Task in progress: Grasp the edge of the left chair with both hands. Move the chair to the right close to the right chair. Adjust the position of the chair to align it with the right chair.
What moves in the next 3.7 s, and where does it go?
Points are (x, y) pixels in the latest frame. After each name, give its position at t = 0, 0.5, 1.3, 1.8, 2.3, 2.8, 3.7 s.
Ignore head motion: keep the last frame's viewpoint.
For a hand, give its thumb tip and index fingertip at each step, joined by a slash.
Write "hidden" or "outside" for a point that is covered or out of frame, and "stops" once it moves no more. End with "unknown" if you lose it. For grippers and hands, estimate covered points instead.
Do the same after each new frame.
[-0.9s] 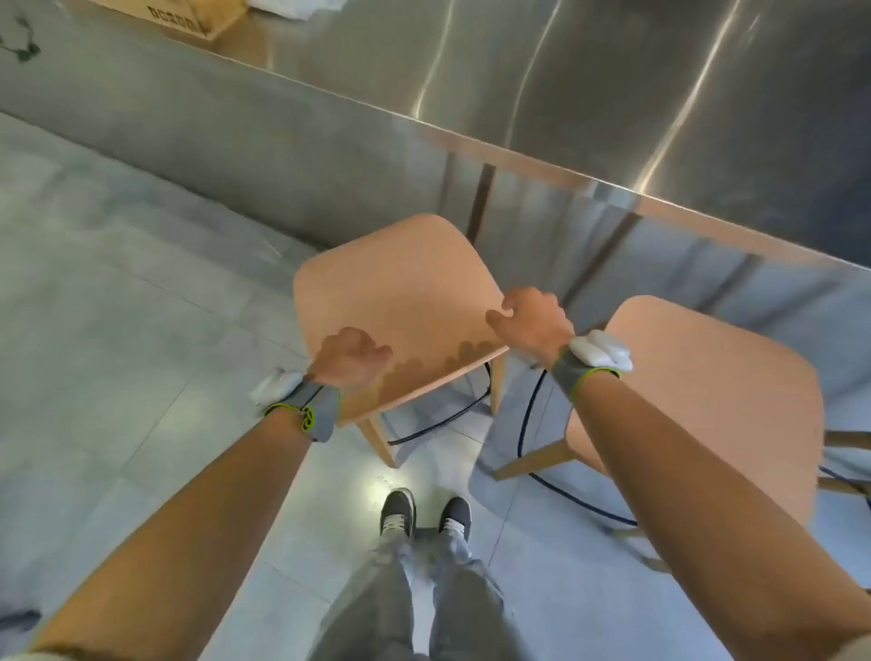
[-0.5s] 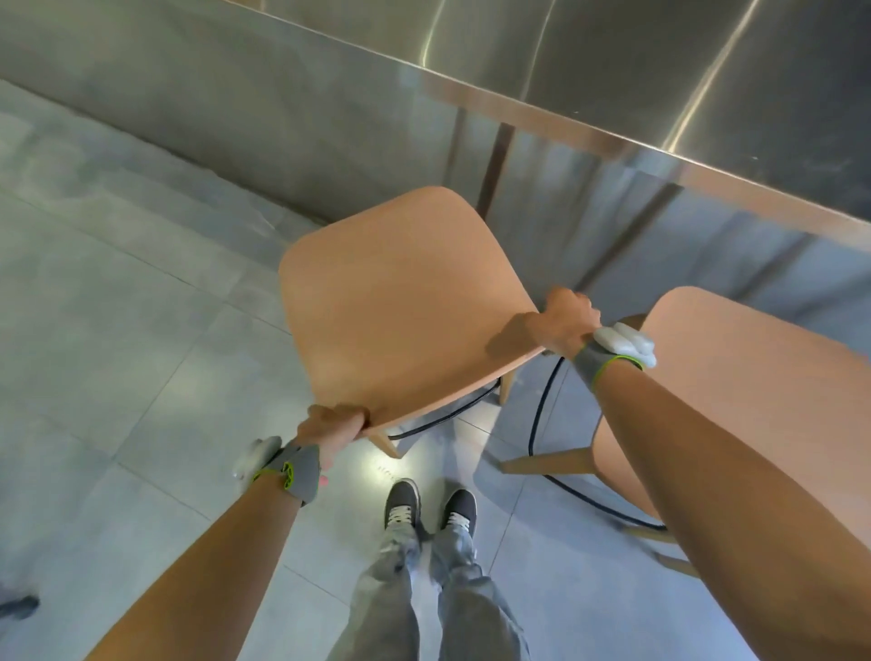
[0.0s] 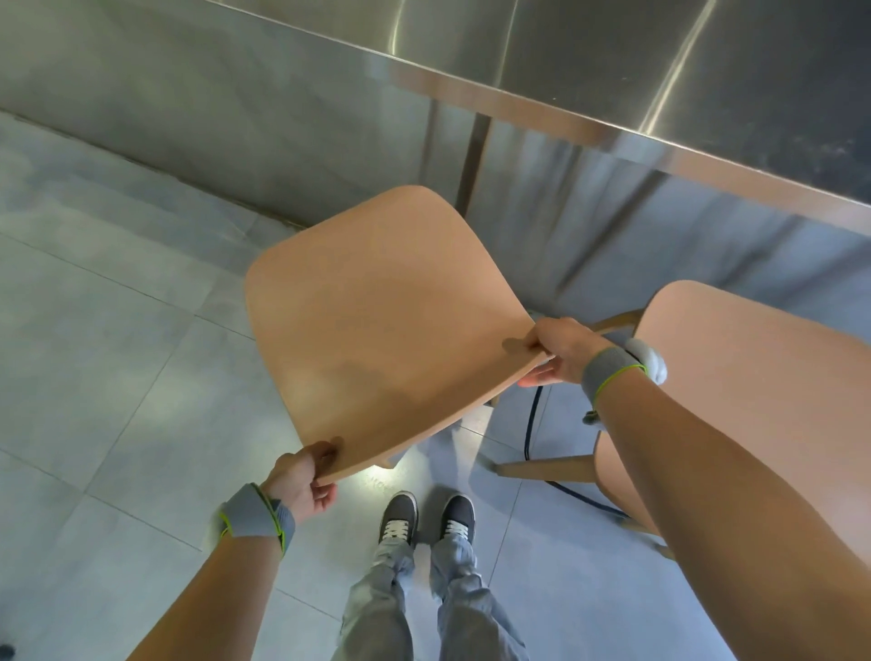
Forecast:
light wooden chair: (385, 324) (380, 330) (421, 345) (434, 343) (427, 335) (413, 318) (399, 311)
left hand: (341, 452)/(331, 462) (341, 447)/(326, 458) (329, 409)/(305, 417) (328, 388)/(301, 389) (313, 382)/(293, 376) (293, 357)/(281, 350) (280, 354)/(268, 351)
right hand: (532, 348)/(525, 346) (533, 354)/(529, 346) (540, 444)/(542, 439) (530, 469)/(540, 463) (514, 463)/(524, 460) (485, 449)/(495, 443) (471, 440)/(473, 436)

